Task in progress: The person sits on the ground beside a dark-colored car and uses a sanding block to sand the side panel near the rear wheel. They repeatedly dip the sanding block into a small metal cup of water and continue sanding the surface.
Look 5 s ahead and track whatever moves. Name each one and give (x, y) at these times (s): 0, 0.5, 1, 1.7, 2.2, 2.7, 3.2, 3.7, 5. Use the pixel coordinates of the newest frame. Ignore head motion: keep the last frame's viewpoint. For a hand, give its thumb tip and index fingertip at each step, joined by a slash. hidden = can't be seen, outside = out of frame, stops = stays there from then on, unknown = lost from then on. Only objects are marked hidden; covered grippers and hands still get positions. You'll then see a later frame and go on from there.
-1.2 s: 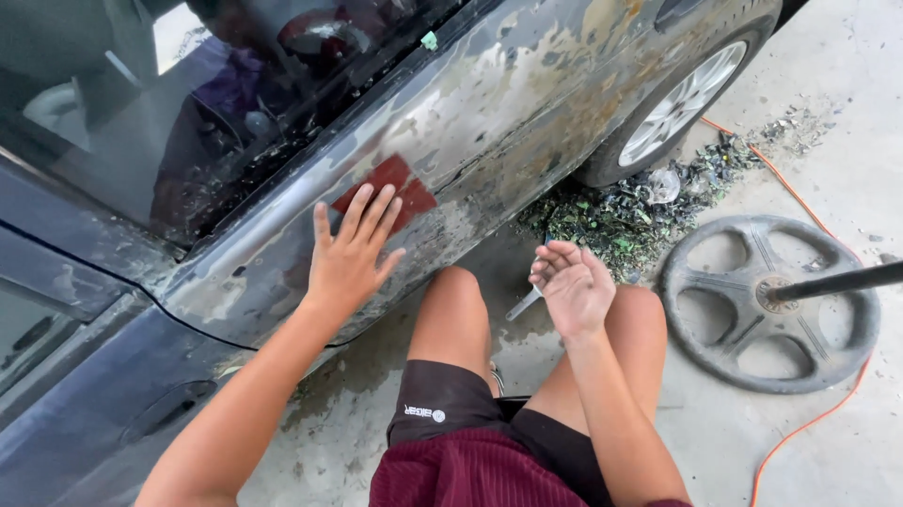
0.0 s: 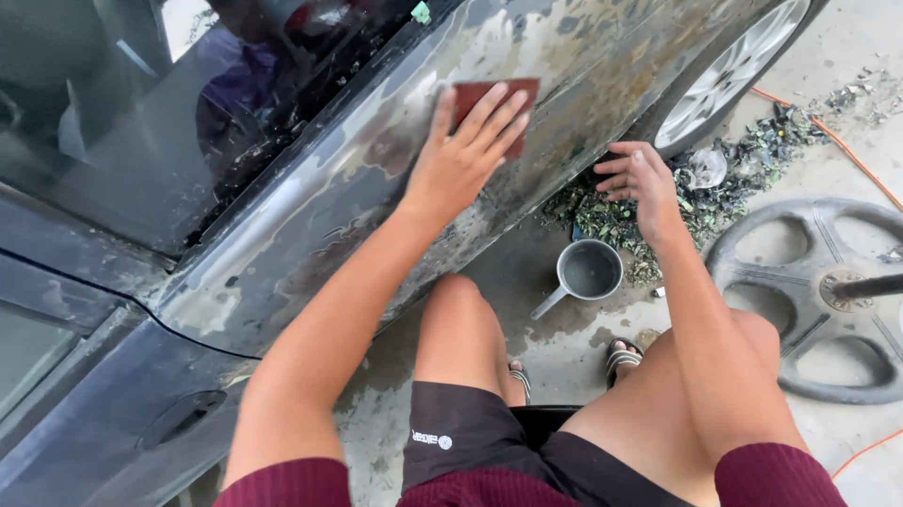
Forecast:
reddish-brown sandpaper sheet: (488, 118) (357, 213) (471, 132) (486, 132) (457, 144) (393, 210) (459, 155) (358, 200) (486, 142)
left hand: (500, 155)/(525, 113) (390, 239)/(392, 202) (496, 187)/(499, 125) (516, 181)/(519, 123) (483, 181)/(493, 131) (427, 248)/(428, 197) (481, 207)/(491, 141) (394, 240)/(392, 188) (509, 200)/(514, 131)
right hand: (635, 151)/(614, 144) (637, 176)/(674, 123) (591, 189)/(657, 120) (602, 180)/(676, 111) (602, 181)/(667, 114) (592, 181)/(646, 126) (589, 167)/(625, 125) (459, 207)/(468, 146) (539, 160)/(583, 119)

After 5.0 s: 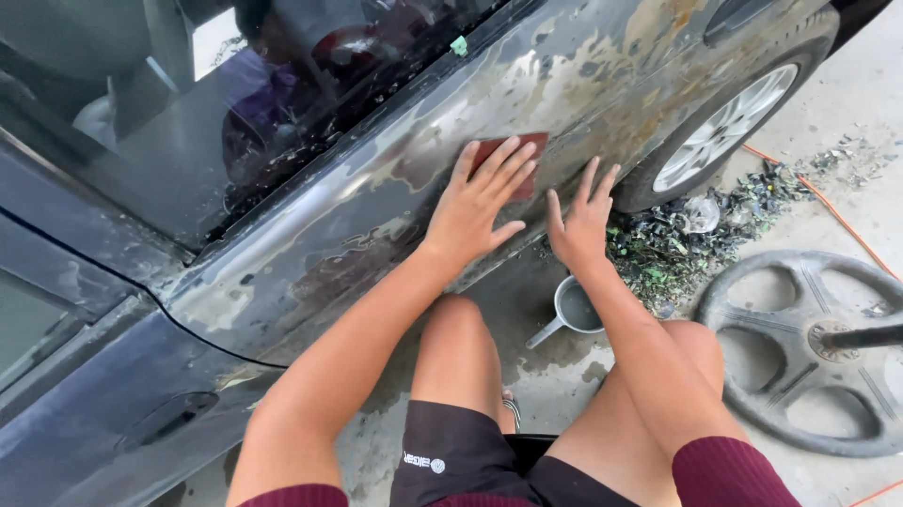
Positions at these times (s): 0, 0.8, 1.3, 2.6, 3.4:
reddish-brown sandpaper sheet: (504, 168) (410, 219) (418, 214) (427, 178) (434, 186)
left hand: (520, 224)/(531, 159) (437, 265)/(445, 212) (452, 256)/(453, 200) (466, 227)/(462, 166) (472, 235)/(473, 175)
right hand: (549, 190)/(593, 156) (486, 224)/(501, 171) (536, 165)/(571, 115) (598, 159)/(631, 127) (601, 155)/(623, 128)

